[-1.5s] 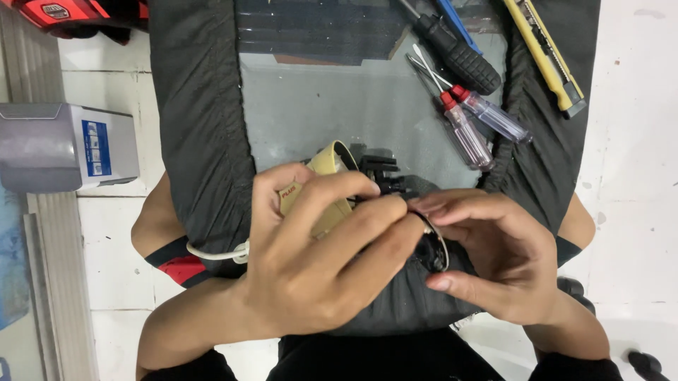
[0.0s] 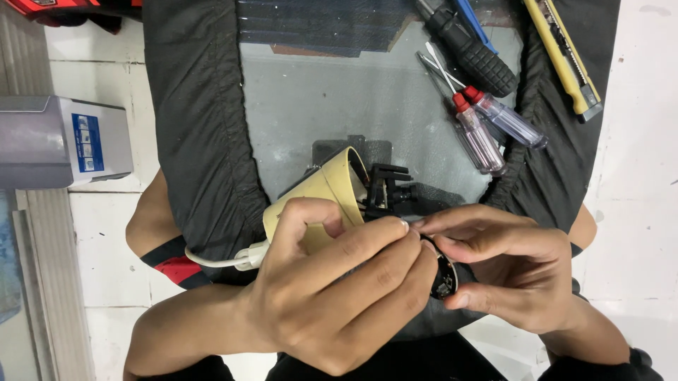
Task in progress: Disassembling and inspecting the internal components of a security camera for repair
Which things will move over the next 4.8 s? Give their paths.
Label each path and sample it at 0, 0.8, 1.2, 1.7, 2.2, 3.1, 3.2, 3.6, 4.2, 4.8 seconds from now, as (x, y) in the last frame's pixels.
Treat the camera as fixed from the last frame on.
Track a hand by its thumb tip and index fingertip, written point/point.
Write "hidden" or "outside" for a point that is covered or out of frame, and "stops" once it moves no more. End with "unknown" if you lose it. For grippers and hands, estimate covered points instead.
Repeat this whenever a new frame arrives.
black ring-shaped LED circuit board: (441, 271) (442, 266) (434, 259) (433, 267) (439, 266) (428, 261) (427, 262) (427, 262) (444, 295) (451, 310)
left hand: (408, 249)/(419, 256) (425, 243)/(434, 244) (416, 250)/(418, 255) (414, 262)/(407, 268) (415, 268)/(411, 272) (409, 279)/(397, 298) (410, 282)/(399, 299) (403, 279)/(407, 295) (414, 283)/(427, 275) (411, 286)/(429, 288)
right hand: (452, 307)/(443, 248) (425, 291)/(465, 242) (420, 290)/(449, 246) (422, 291)/(456, 262) (429, 293)/(461, 266) (415, 296)/(443, 269) (413, 298)/(443, 272) (417, 307)/(446, 274) (438, 316)/(458, 254) (461, 342)/(447, 260)

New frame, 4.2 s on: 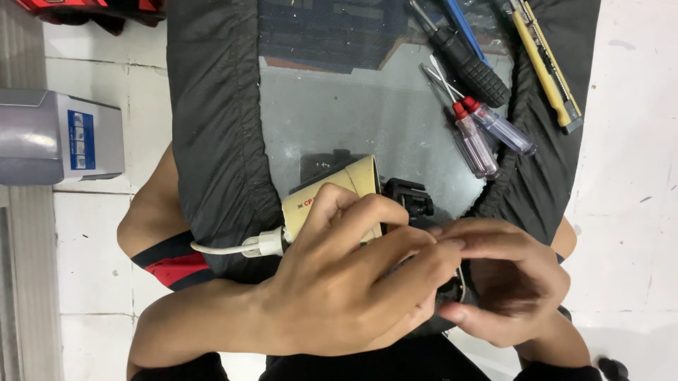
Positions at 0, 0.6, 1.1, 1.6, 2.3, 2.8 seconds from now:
black ring-shaped LED circuit board: (452, 280) (460, 294) (460, 288) (457, 278) (469, 274) (477, 273)
left hand: (429, 265)/(441, 257) (427, 266)/(443, 268) (434, 282)/(444, 272) (447, 279)/(441, 265) (449, 272)/(446, 246) (435, 249)/(446, 247)
right hand: (442, 305)/(461, 247) (466, 326)/(452, 253) (470, 321)/(455, 252) (462, 317)/(456, 251) (504, 269)/(455, 240) (509, 240)/(453, 240)

